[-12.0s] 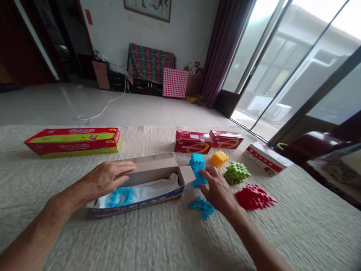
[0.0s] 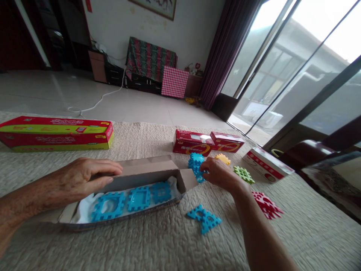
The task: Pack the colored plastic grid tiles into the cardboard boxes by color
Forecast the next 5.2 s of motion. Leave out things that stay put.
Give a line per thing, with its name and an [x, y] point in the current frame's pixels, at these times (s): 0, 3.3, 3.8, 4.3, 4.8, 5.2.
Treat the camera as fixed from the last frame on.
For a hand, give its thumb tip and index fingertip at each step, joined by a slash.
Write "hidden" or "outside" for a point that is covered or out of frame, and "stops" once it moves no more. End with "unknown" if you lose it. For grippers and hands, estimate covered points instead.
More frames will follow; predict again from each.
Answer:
solid blue square tile: hidden [194, 162] [197, 162] [197, 163] [197, 159] [126, 187]
right hand: [207, 174]/[200, 174] [197, 167]/[190, 152] [204, 169]/[194, 155] [203, 168]/[195, 158] [193, 167]/[189, 150] [115, 203]/[103, 180]

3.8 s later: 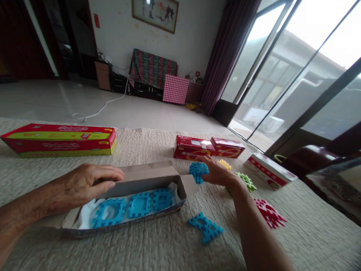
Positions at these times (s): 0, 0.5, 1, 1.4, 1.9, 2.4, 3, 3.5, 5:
solid blue square tile: [198, 168] [198, 168] [197, 165] [127, 193] [111, 208] stops
blue square frame tile: hidden hidden hidden [194, 170] [194, 170] [194, 170] [196, 160] [144, 189] [138, 204]
right hand: [204, 175]/[195, 161] [204, 174]/[196, 163] [193, 173]/[189, 155] [116, 209]/[106, 185] [131, 182]/[128, 167] [204, 171]/[194, 162] [197, 168]/[192, 157] [147, 205]/[139, 188] [202, 171]/[193, 161]

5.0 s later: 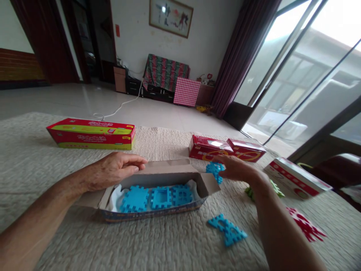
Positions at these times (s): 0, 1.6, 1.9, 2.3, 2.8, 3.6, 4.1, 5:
blue square frame tile: [215, 167] hidden [215, 168] [194, 164] [137, 189] [135, 198] stops
blue four-pane grid tile: hidden hidden hidden [213, 170] [213, 170] [213, 170] [216, 172] [201, 167]
left hand: [141, 169]/[149, 167] [140, 169]/[148, 168] [140, 169]/[147, 169] [136, 167]/[146, 166] [133, 167]/[145, 166] [139, 168]/[148, 167] [141, 170]/[148, 166] [138, 170]/[148, 166]

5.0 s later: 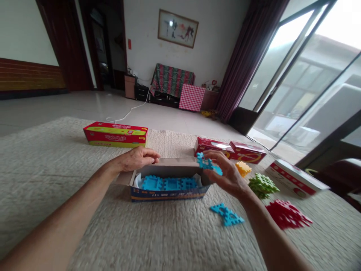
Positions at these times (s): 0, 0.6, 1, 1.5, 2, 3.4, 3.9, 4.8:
blue four-pane grid tile: [205, 162] [174, 180] [173, 182] stops
solid blue square tile: [217, 170] [217, 170] [217, 170] [219, 171] [221, 170] [192, 183] stops
blue square tile with large opening: hidden hidden hidden hidden hidden [219, 173] [220, 175] [201, 159]
right hand: [207, 170]/[204, 158] [177, 186]/[171, 173] [199, 163]/[194, 155] [221, 179]/[213, 166] [224, 175]/[218, 163] [227, 172]/[214, 161] [221, 180]/[213, 173] [201, 166]/[199, 154]

